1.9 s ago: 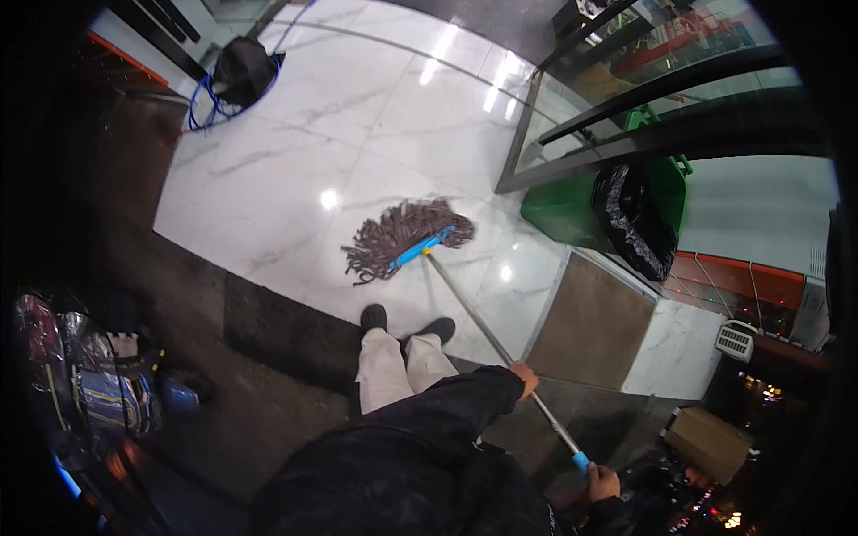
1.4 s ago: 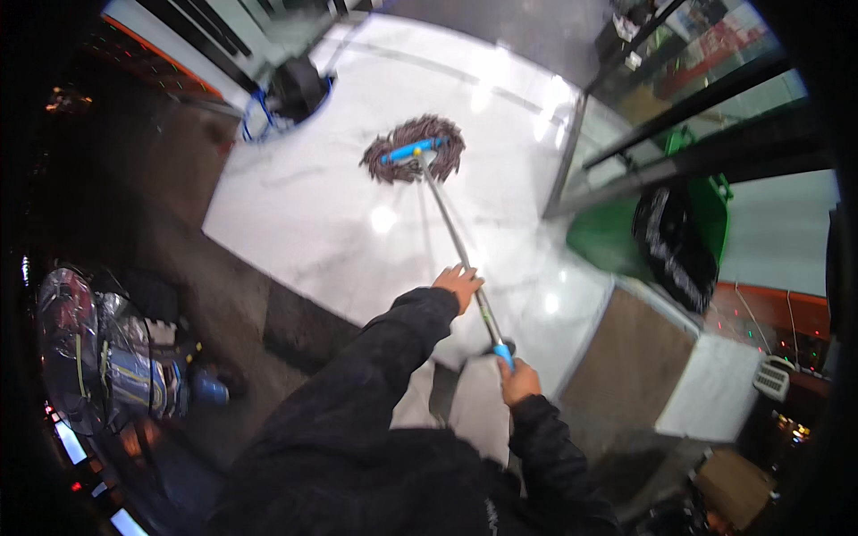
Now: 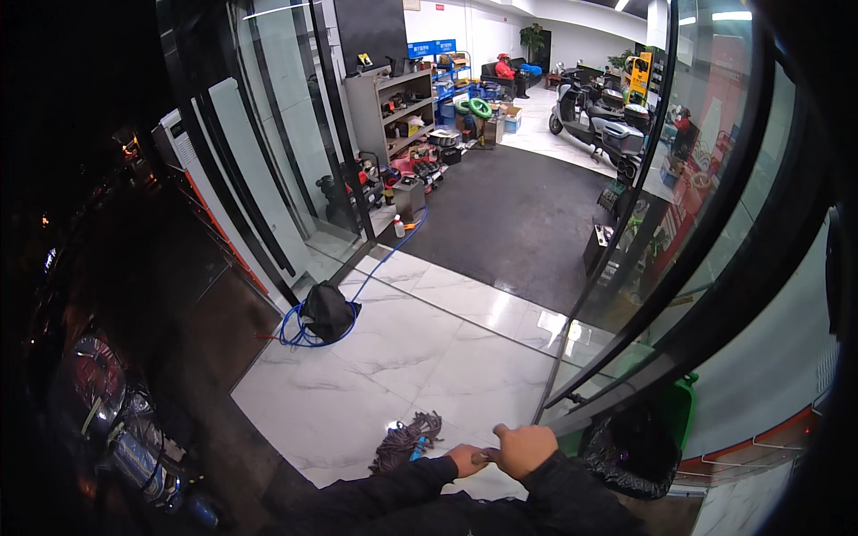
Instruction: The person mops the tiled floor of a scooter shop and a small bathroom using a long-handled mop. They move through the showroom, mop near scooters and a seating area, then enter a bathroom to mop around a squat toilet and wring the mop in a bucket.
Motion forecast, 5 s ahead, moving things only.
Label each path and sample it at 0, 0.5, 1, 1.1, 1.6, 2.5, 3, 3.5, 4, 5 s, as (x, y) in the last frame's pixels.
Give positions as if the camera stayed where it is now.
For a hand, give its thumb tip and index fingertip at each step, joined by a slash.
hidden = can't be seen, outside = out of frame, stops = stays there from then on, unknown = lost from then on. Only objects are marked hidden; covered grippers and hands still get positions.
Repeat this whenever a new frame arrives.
long-handled string mop with blue head and grip: (421, 445) (383, 378) (377, 326) (376, 319) (354, 315) hidden hidden hidden (394, 309) (415, 264)
left hand: (486, 463)/(481, 459) (422, 389)/(416, 387) (402, 349)/(395, 349) (401, 341)/(394, 345) (371, 322)/(366, 332) (378, 289)/(373, 298) (379, 288)/(374, 295) (376, 290)/(370, 294) (370, 303)/(364, 305) (456, 233)/(453, 239)
right hand: (488, 453)/(505, 440) (413, 346)/(416, 344) (401, 281)/(401, 283) (397, 267)/(395, 271) (483, 267)/(491, 289) (482, 197)/(485, 214) (480, 213)/(490, 234) (491, 218)/(499, 230) (481, 218)/(489, 227) (451, 189)/(452, 200)

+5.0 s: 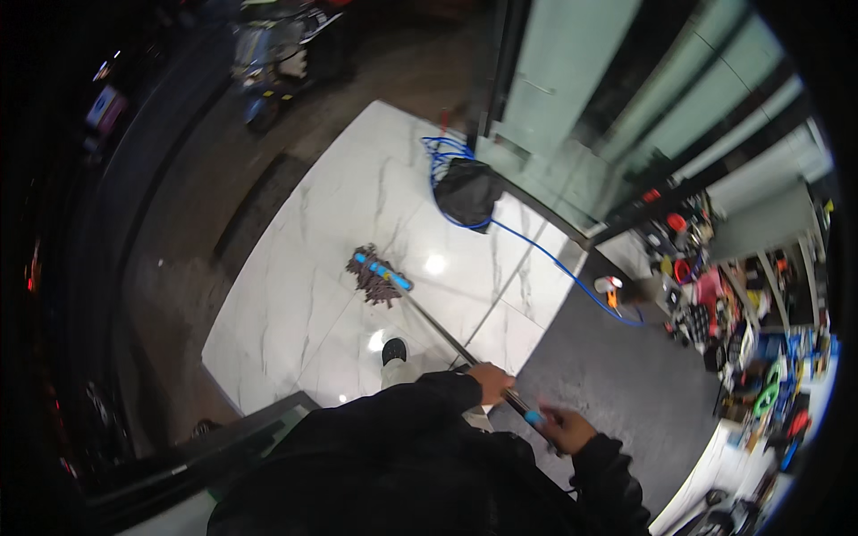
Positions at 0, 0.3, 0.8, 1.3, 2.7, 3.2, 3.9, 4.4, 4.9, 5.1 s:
long-handled string mop with blue head and grip: (436, 326) (406, 302) (369, 304) (239, 285) (201, 281) (228, 251) (233, 285) (233, 285) (243, 299) (262, 265)
left hand: (506, 395)/(499, 387) (528, 388)/(522, 382) (450, 340)/(448, 337) (285, 291)/(284, 287) (246, 254)/(245, 257) (265, 192)/(266, 196) (274, 232)/(277, 237) (262, 223)/(266, 225) (271, 236)/(275, 240) (279, 177)/(284, 179)
right hand: (544, 418)/(537, 410) (582, 444)/(585, 410) (477, 376)/(474, 359) (286, 288)/(282, 278) (236, 234)/(230, 230) (247, 147)/(247, 152) (251, 198)/(248, 201) (237, 188)/(235, 191) (264, 194)/(261, 197) (250, 137)/(254, 136)

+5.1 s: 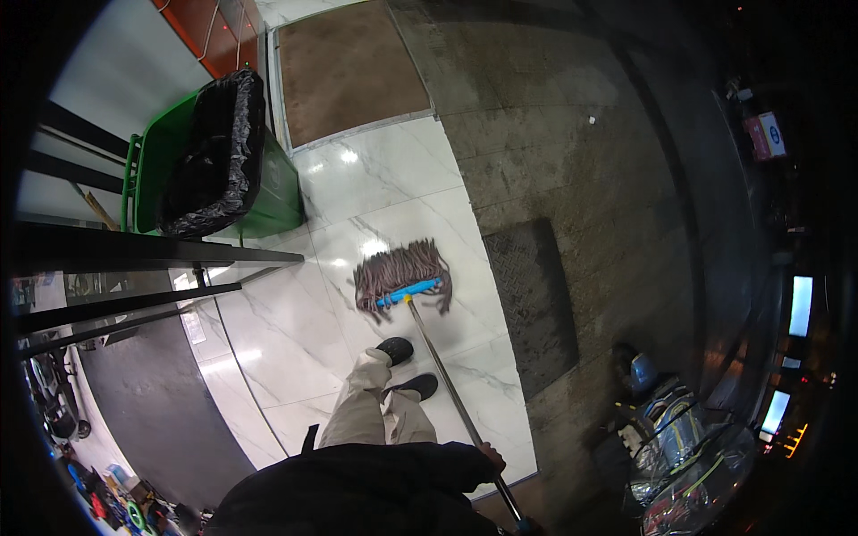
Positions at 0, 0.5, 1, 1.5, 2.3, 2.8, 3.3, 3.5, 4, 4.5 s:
long-handled string mop with blue head and grip: (440, 367) (362, 231) (425, 363) (348, 271) (397, 452) (276, 435) (318, 506) (286, 497) (364, 521) (383, 496)
left hand: (492, 470)/(488, 469) (388, 296)/(385, 291) (481, 455)/(479, 454) (382, 328)/(380, 319) (459, 491)/(457, 487) (337, 454)/(336, 445) (363, 533)/(365, 528) (333, 527)/(334, 521) outside (241, 453)/(244, 443)
right hand: (522, 526)/(532, 512) (406, 374)/(415, 362) (533, 519)/(533, 512) (400, 422)/(412, 403) outside (365, 529)/(375, 522) outside outside outside (340, 533)/(348, 533)

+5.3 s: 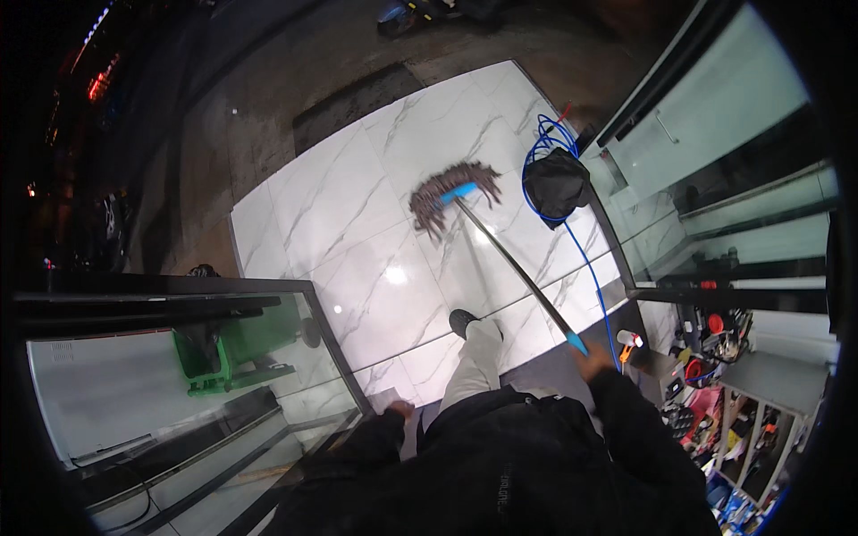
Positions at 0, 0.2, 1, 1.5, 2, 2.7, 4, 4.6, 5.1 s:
long-handled string mop with blue head and grip: (509, 259) (486, 247) (519, 432) (419, 444) (591, 388) (563, 428) (591, 514) outside outside
left hand: (415, 408)/(410, 408) (396, 331)/(387, 331) (549, 475)/(547, 471) (472, 453)/(468, 453) (647, 408)/(645, 402) (583, 451)/(583, 443) (580, 507)/(583, 496) (626, 533)/(629, 528) outside
right hand: (574, 350)/(579, 346) (523, 330)/(529, 327) outside/(587, 530) (508, 511)/(514, 500) (695, 465)/(702, 445) (634, 508)/(644, 494) outside outside outside

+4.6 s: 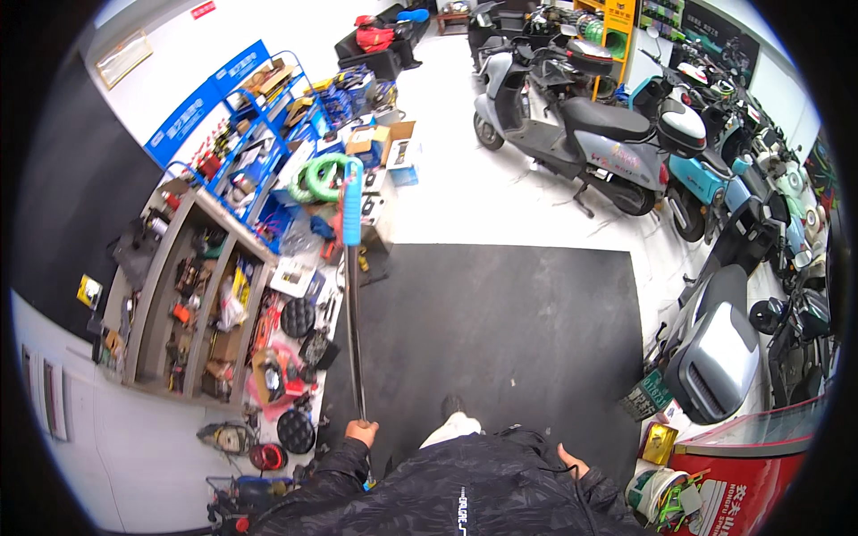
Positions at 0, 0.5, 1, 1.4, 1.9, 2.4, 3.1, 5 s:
long-handled string mop with blue head and grip: (355, 348) (374, 188) (297, 77) (409, 26) (439, 14) outside outside (454, 4)
left hand: (377, 426)/(370, 433) (383, 253)/(378, 259) (323, 81)/(323, 89) (413, 34)/(408, 32) (405, 81)/(399, 83) (392, 112)/(388, 117) (401, 78)/(398, 82) (443, 13)/(445, 18)
right hand: (564, 445)/(547, 455) (551, 287)/(544, 312) (494, 170)/(504, 181) (421, 26)/(424, 23) (441, 3)/(440, 8) outside outside outside

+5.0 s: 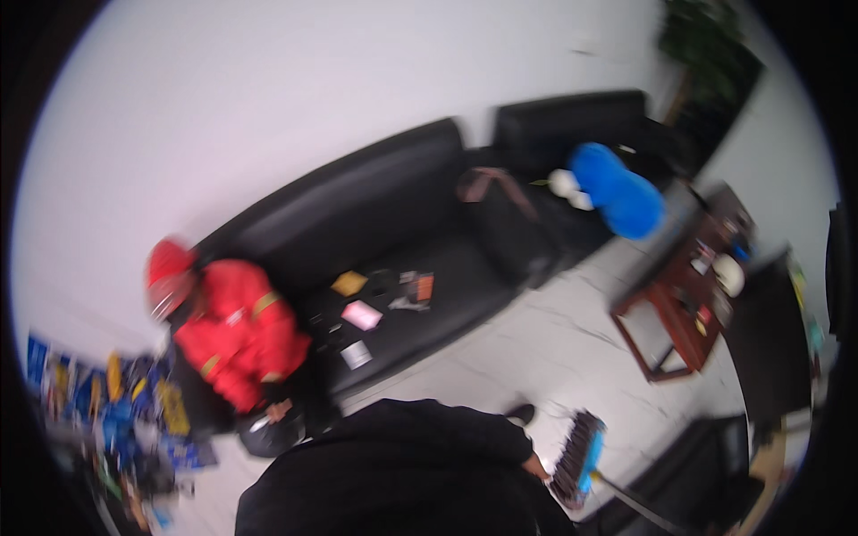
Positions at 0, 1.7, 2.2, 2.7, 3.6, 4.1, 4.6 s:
long-handled string mop with blue head and grip: (633, 504) hidden hidden (766, 149) (722, 93) (717, 94) (720, 104)
left hand: (562, 474)/(545, 477) (709, 250)/(695, 262) (710, 193)/(695, 200) (710, 174)/(702, 180) (683, 131)/(679, 135) (680, 123)/(676, 126) (693, 98)/(691, 99)

